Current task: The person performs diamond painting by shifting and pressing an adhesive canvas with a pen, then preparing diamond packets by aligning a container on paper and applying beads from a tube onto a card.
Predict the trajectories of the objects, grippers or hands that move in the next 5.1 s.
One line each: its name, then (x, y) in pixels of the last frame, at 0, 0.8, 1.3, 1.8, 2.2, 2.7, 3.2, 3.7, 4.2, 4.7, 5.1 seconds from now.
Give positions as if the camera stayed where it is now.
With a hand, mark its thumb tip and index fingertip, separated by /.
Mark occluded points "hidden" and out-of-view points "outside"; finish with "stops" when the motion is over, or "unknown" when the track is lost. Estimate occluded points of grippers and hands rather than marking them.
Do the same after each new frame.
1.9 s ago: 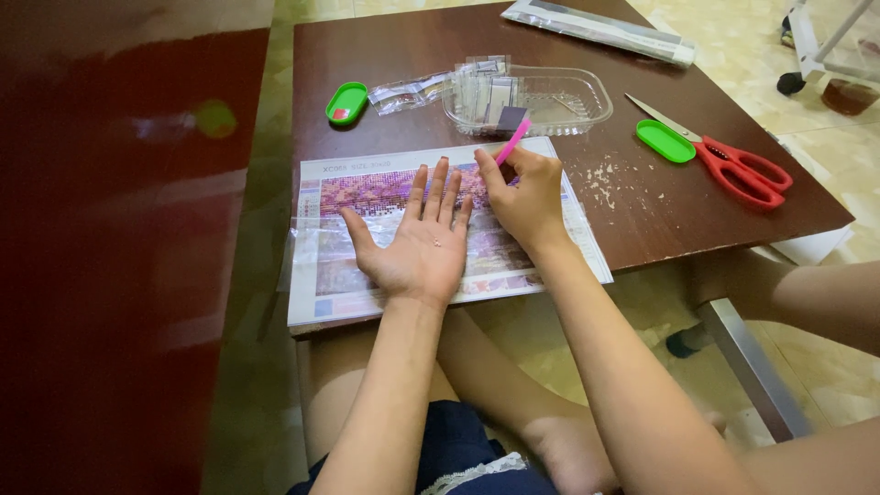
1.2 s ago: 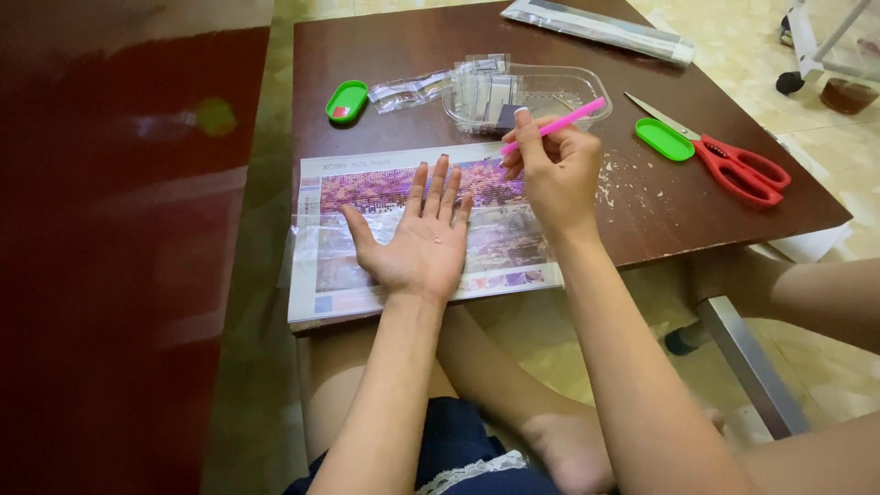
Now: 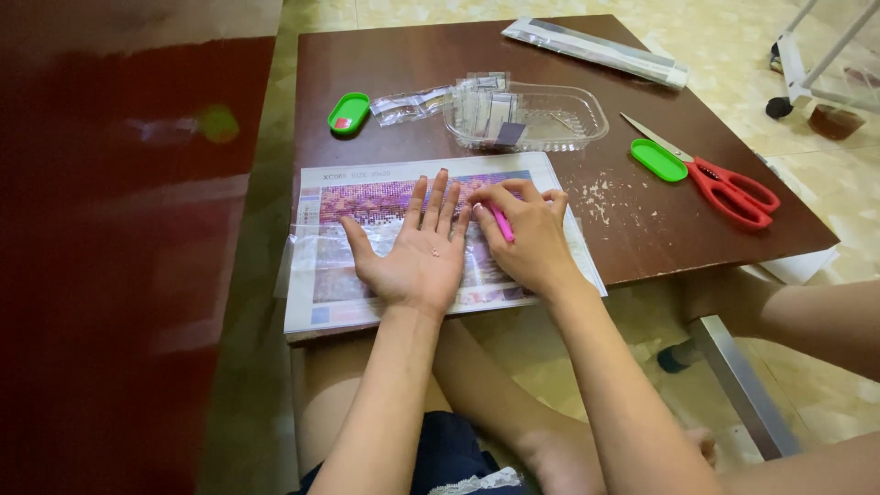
pink diamond painting pen: (500, 221) (479, 178) (491, 204) (472, 227) (480, 218) (473, 221) (475, 223) (488, 193) (478, 169) (463, 178) (472, 173)
small bunch of diamond beads: (433, 253) (430, 255) (434, 235) hidden hidden hidden hidden (416, 236) stops
left hand: (336, 216)/(419, 177) (334, 220)/(417, 179) (341, 220)/(412, 170) (326, 220)/(400, 168) (328, 222)/(397, 166) (328, 212)/(400, 163) (325, 208)/(401, 158) (322, 207)/(401, 156) (332, 209)/(422, 160) stops
right hand: (476, 208)/(469, 201) (441, 187)/(439, 206) (453, 205)/(445, 204) (443, 242)/(433, 235) (436, 235)/(428, 228) (432, 235)/(419, 225) (436, 230)/(425, 222) (452, 193)/(430, 177) (431, 192)/(431, 206) (426, 204)/(434, 222) (430, 197)/(435, 215)

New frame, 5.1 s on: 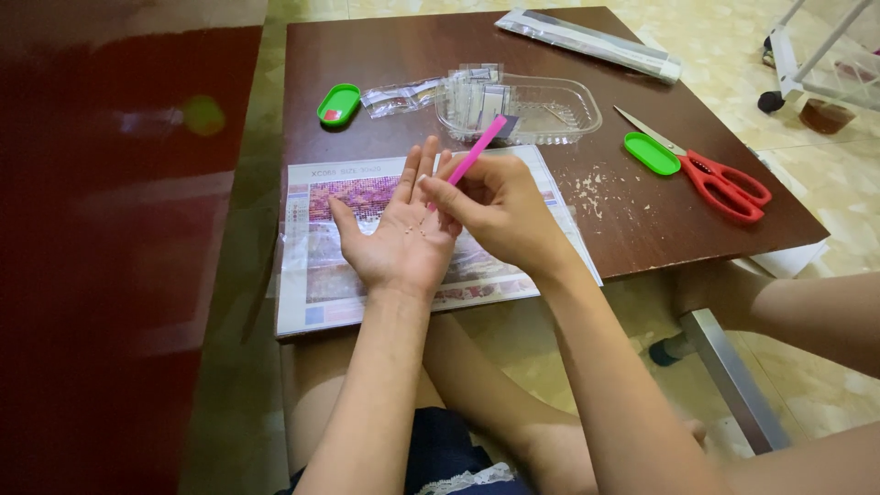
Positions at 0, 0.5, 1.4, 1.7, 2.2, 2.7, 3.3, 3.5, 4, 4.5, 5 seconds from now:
pink diamond painting pen: (467, 159) (515, 136) (489, 151) (473, 155) (472, 205) (453, 169) (439, 178) (436, 179) (441, 176) stops
small bunch of diamond beads: (414, 231) (399, 237) stops
left hand: (324, 198)/(415, 150) (305, 205)/(390, 158) (308, 203)/(393, 158) (308, 204)/(393, 159) (309, 206)/(394, 162) (305, 212)/(391, 166) (311, 206)/(395, 164) (309, 207)/(394, 164) stops
right hand: (424, 184)/(430, 203) (478, 144)/(474, 161) (455, 165)/(459, 180) (450, 175)/(457, 181) (453, 195)/(450, 194) (404, 178)/(410, 203) (403, 191)/(411, 218) (401, 195)/(408, 220) (407, 192)/(417, 218) stops

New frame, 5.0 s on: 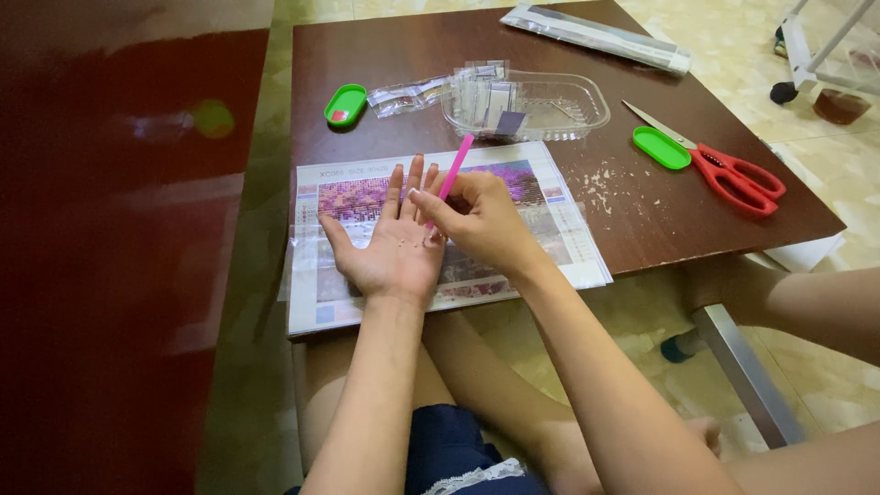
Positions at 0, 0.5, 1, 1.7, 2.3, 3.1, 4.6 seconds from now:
pink diamond painting pen: (450, 179) (451, 178) (448, 179) (538, 135) (509, 150) (508, 150) (535, 104)
right hand: (416, 196)/(424, 223) (418, 196)/(424, 222) (415, 200)/(420, 225) (495, 133)/(488, 163) (467, 157)/(473, 180) (468, 155)/(473, 176) (484, 90)/(468, 104)

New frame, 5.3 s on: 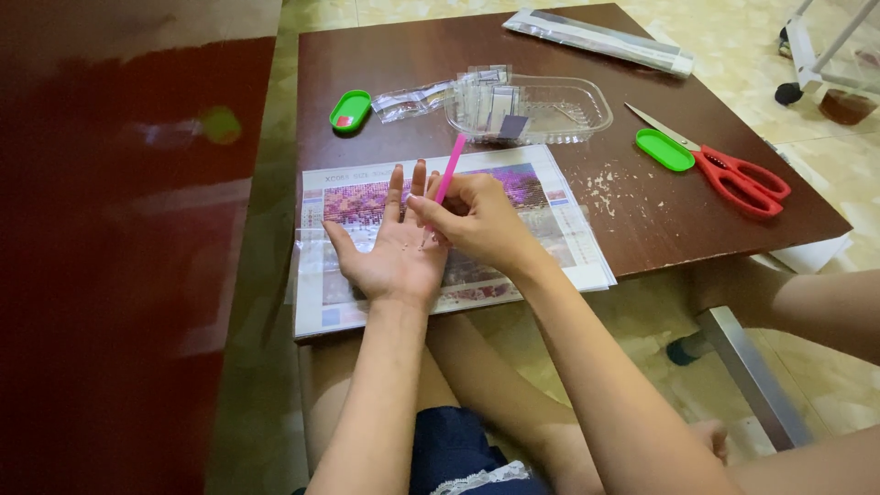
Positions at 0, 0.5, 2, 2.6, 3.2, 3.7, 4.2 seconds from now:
pink diamond painting pen: (445, 180) (443, 182) (518, 142) (502, 151) (528, 146) (435, 180) (430, 184)
right hand: (412, 202)/(422, 222) (409, 204)/(419, 224) (477, 152)/(480, 173) (464, 166)/(476, 187) (488, 144)/(483, 165) (404, 197)/(412, 215) (400, 204)/(410, 218)

